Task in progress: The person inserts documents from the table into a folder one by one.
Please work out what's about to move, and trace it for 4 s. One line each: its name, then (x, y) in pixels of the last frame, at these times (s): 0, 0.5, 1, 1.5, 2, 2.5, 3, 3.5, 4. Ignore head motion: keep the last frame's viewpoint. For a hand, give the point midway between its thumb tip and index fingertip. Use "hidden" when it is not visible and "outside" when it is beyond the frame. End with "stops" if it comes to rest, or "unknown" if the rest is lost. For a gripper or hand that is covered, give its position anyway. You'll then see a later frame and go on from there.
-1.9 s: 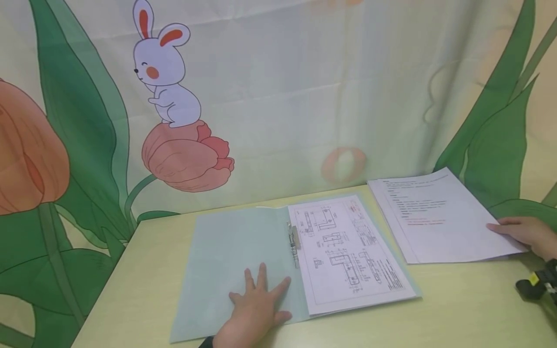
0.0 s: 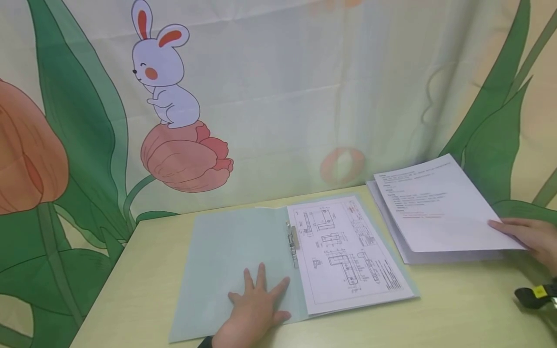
sheet with black and red text: (434, 204) (422, 204) (403, 207) (376, 219) (365, 221) (355, 227) (350, 236) (348, 246) (346, 247)
right hand: (493, 218) (478, 216) (451, 215) (419, 219) (407, 222) (396, 227) (390, 235) (384, 240) (380, 249)

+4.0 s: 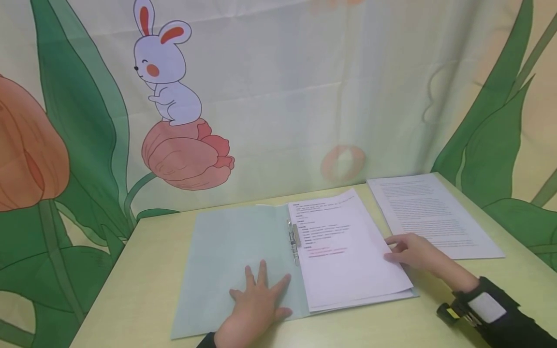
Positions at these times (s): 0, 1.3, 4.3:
right hand: (381, 247) (414, 226) (482, 226)

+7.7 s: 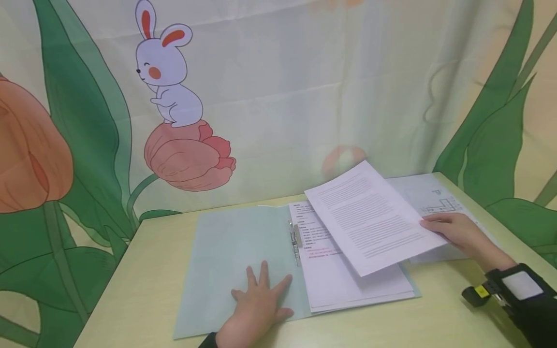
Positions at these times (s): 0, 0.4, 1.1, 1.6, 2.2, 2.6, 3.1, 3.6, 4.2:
sheet with dense text paragraphs: (372, 217) (363, 223) (354, 229) (352, 235) (347, 247) stops
right hand: (418, 219) (408, 221) (399, 226) (395, 231) (387, 243) (386, 251) (385, 255) (388, 246) (440, 217)

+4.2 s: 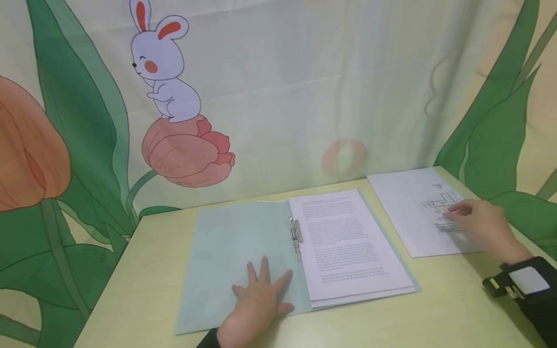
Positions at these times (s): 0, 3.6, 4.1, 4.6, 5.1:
sheet with technical drawing: (432, 209) hidden hidden (429, 197) (408, 198)

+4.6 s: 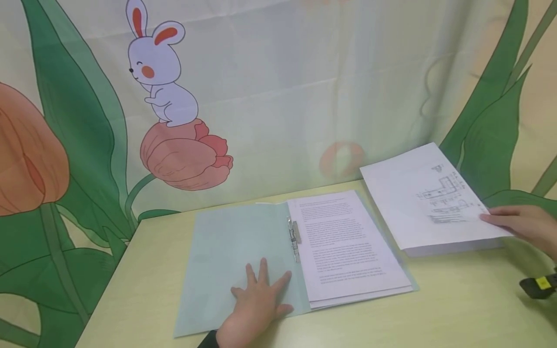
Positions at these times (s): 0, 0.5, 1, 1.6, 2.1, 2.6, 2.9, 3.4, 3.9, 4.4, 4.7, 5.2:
sheet with technical drawing: (426, 197) (404, 198) (389, 200) (369, 208) (356, 216) (352, 224) (351, 228) (347, 238) (345, 242) stops
right hand: (481, 211) (457, 208) (438, 209) (413, 213) (399, 221) (394, 226) (392, 229) (388, 236) (384, 247) (384, 251) (384, 251) (407, 233)

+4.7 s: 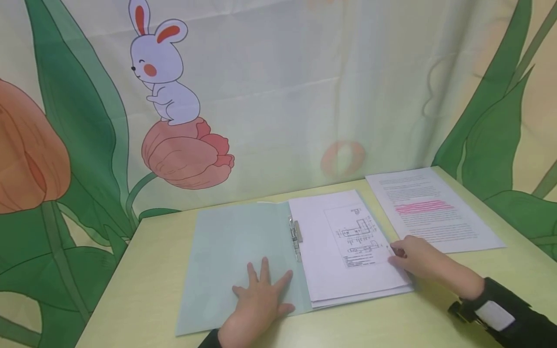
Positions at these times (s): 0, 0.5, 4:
right hand: (385, 251) (409, 233) unknown

